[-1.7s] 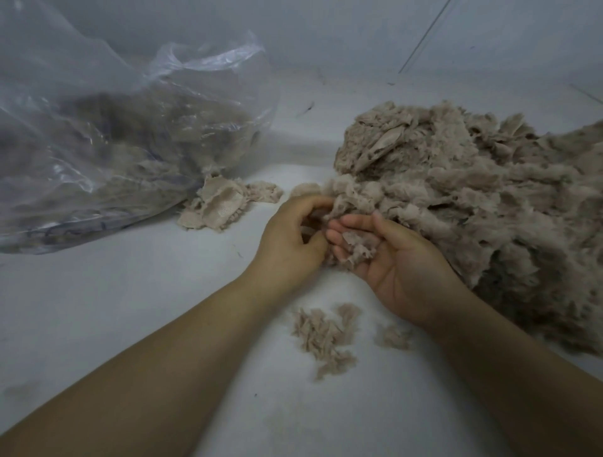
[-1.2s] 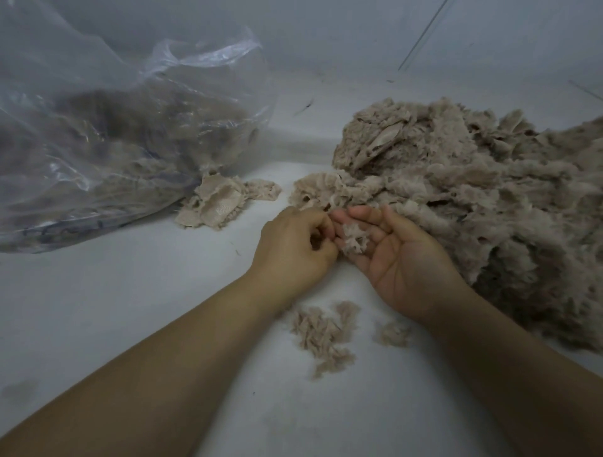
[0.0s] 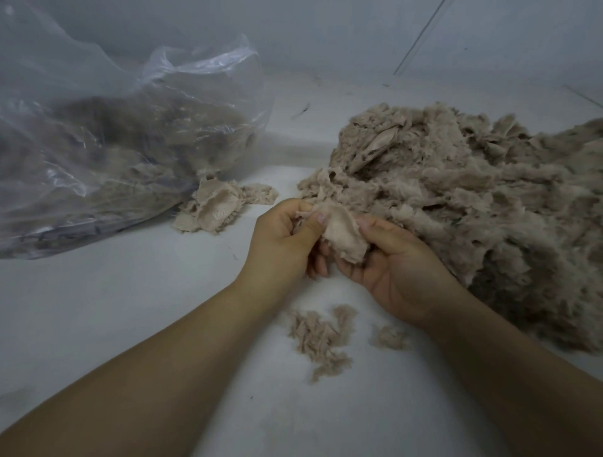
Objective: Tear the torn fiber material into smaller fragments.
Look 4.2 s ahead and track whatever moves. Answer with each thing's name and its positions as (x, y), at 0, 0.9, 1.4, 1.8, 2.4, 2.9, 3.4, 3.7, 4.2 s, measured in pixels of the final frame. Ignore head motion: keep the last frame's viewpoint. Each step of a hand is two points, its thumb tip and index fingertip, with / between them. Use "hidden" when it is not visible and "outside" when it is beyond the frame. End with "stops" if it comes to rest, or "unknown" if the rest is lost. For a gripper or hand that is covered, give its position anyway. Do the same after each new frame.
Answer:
beige fiber piece: (340, 232) (340, 223) (345, 240) (267, 190) (218, 197) stops
left hand: (321, 214)/(320, 229) (349, 246)/(330, 286) (347, 243)/(344, 263) (282, 190)/(291, 214) (329, 243)/(335, 248) (314, 235)/(333, 224) (331, 214)/(341, 220) (316, 207)/(328, 207) (330, 215)/(340, 221)
right hand: (355, 221)/(326, 222) (350, 231)/(346, 228) (362, 209)/(332, 236) (358, 223)/(353, 231) (352, 227)/(330, 218) (350, 229)/(326, 212) (365, 213)/(351, 230) (364, 217)/(343, 224) (361, 220)/(344, 227)

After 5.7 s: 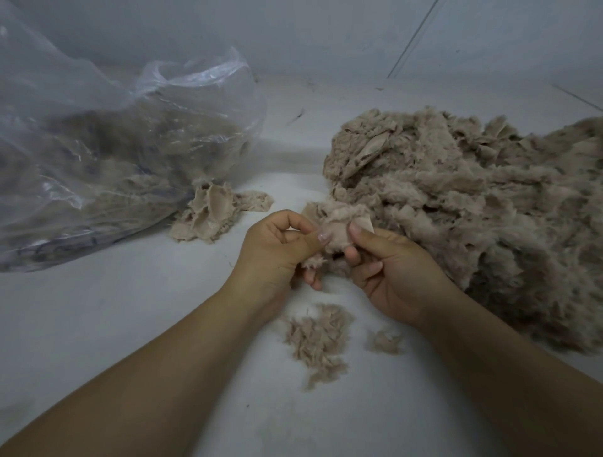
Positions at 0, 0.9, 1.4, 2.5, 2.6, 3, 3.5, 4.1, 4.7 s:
beige fiber piece: (341, 231) (236, 177) (222, 191) stops
beige fiber piece: hidden hidden hidden (340, 239) (328, 238) (328, 241) (328, 256) (337, 228) (328, 260)
left hand: (331, 236)/(314, 239) (256, 197)/(259, 197) (330, 231)/(335, 229) (327, 232)/(337, 235) (312, 225)/(320, 225) (314, 214)/(320, 240) (330, 230)/(331, 235) (344, 232)/(314, 249) (329, 216)/(313, 242)
right hand: (351, 229)/(333, 231) (348, 230)/(332, 231) (342, 232)/(329, 237) (352, 227)/(324, 227) (355, 227)/(328, 224) (336, 235)/(322, 242) (335, 243)/(339, 254) (350, 224)/(347, 237) (341, 237)/(332, 252)

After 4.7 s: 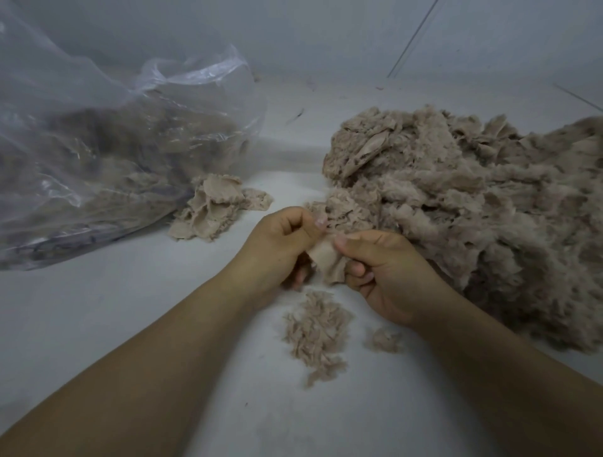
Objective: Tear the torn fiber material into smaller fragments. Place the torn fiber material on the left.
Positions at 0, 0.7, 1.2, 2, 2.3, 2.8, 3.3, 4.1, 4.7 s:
beige fiber piece: (327, 258) (238, 171) (202, 185) stops
beige fiber piece: hidden hidden hidden (346, 222) (350, 235) (339, 254) (353, 247) (328, 237) (331, 231)
left hand: (328, 215)/(312, 241) (264, 195)/(260, 193) (314, 237)/(316, 243) (317, 222)/(334, 215) (345, 238)/(344, 218) (305, 214)/(308, 237) (345, 225)/(342, 259) (317, 214)/(323, 246) (328, 227)/(330, 256)
right hand: (340, 236)/(331, 250) (350, 225)/(330, 232) (345, 228)/(323, 225) (336, 232)/(317, 246) (329, 252)/(315, 254) (349, 251)/(321, 236) (362, 260)/(329, 206) (346, 229)/(335, 236) (351, 218)/(325, 235)

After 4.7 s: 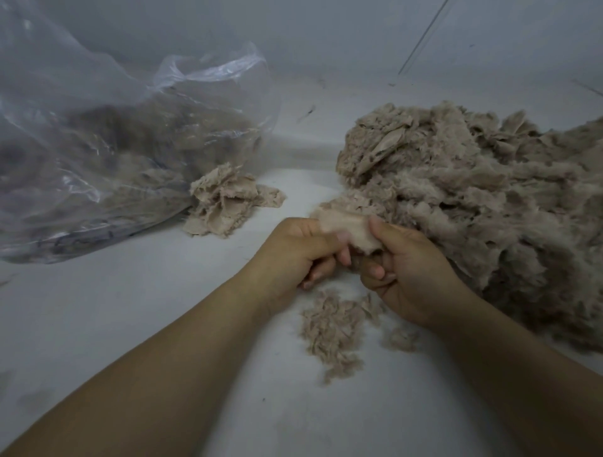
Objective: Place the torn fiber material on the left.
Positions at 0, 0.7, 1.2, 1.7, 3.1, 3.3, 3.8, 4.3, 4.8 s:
beige fiber piece: (349, 229) (177, 177) stops
beige fiber piece: hidden (350, 246) (346, 226) (350, 236) (358, 220) (356, 237) (344, 235) (224, 174) (224, 174)
left hand: (345, 225)/(346, 254) (337, 241)/(346, 235) (324, 209)/(328, 215) (340, 225)/(351, 222) (362, 231)/(357, 235) (337, 208)/(327, 224) (314, 190)/(328, 226) (324, 225)/(313, 196) (340, 228)/(358, 219)
right hand: (367, 216)/(340, 233) (377, 214)/(350, 205) (369, 215)/(348, 216) (363, 225)/(339, 208) (372, 209)/(337, 228) (358, 227)/(346, 232) (356, 224)/(343, 236) (369, 217)/(351, 228) (367, 212)/(330, 220)

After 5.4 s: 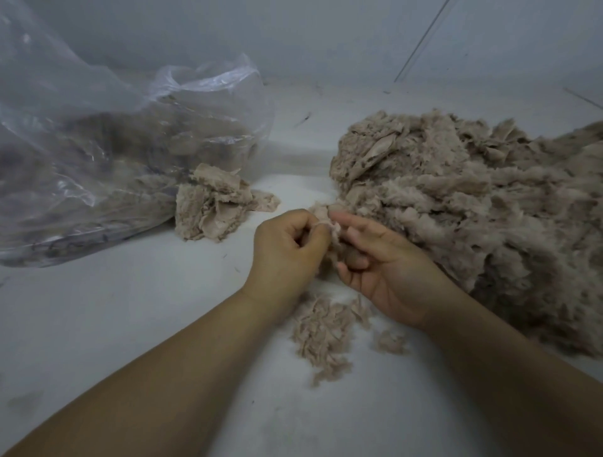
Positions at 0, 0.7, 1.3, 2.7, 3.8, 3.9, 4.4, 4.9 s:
beige fiber piece: (329, 231) (330, 237) (351, 219) (270, 183) (222, 193) stops
beige fiber piece: hidden hidden hidden hidden (331, 227) (330, 225) (333, 239) (338, 238)
left hand: (321, 224)/(318, 244) (308, 199)/(292, 246) (332, 249)/(346, 225) (264, 200)/(265, 202) (323, 223)/(328, 220) (322, 222)/(323, 220) (337, 230)/(342, 233) (323, 216)/(334, 221)
right hand: (345, 235)/(326, 218) (344, 231)/(345, 237) (346, 226)/(319, 235) (362, 224)/(330, 230) (359, 218)/(336, 221) (358, 219)/(339, 221) (342, 235)/(341, 239) (351, 226)/(353, 230)

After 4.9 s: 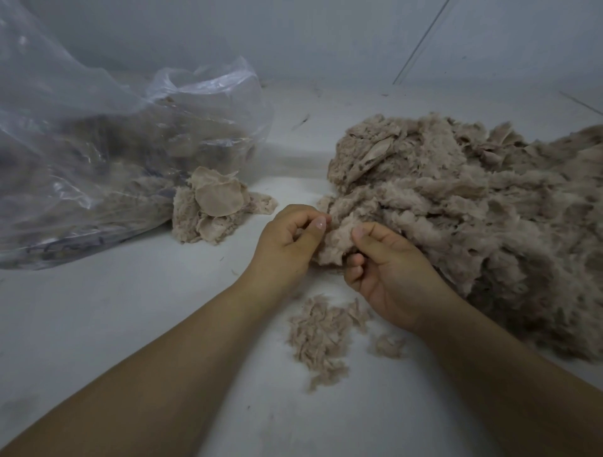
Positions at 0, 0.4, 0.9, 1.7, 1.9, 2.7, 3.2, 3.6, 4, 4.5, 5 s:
beige fiber piece: (335, 241) (343, 255) (333, 227) (333, 254) (331, 246) (338, 257) (343, 257) (314, 223) (327, 224) (313, 215) (189, 195)
left hand: (320, 219)/(331, 224) (335, 242)/(336, 235) (317, 215)/(308, 223) (343, 226)/(314, 223) (326, 227)/(320, 230) (303, 213)/(313, 234) (348, 228)/(331, 259) (308, 214)/(306, 231) (321, 218)/(319, 236) (300, 203)/(307, 216) (330, 251)/(325, 234)
right hand: (349, 230)/(351, 234) (347, 234)/(329, 237) (353, 226)/(354, 241) (339, 245)/(332, 236) (339, 249)/(342, 239) (341, 244)/(343, 247) (342, 235)/(326, 240) (355, 229)/(335, 232) (343, 237)/(346, 245) (339, 243)/(338, 254) (350, 234)/(323, 232)

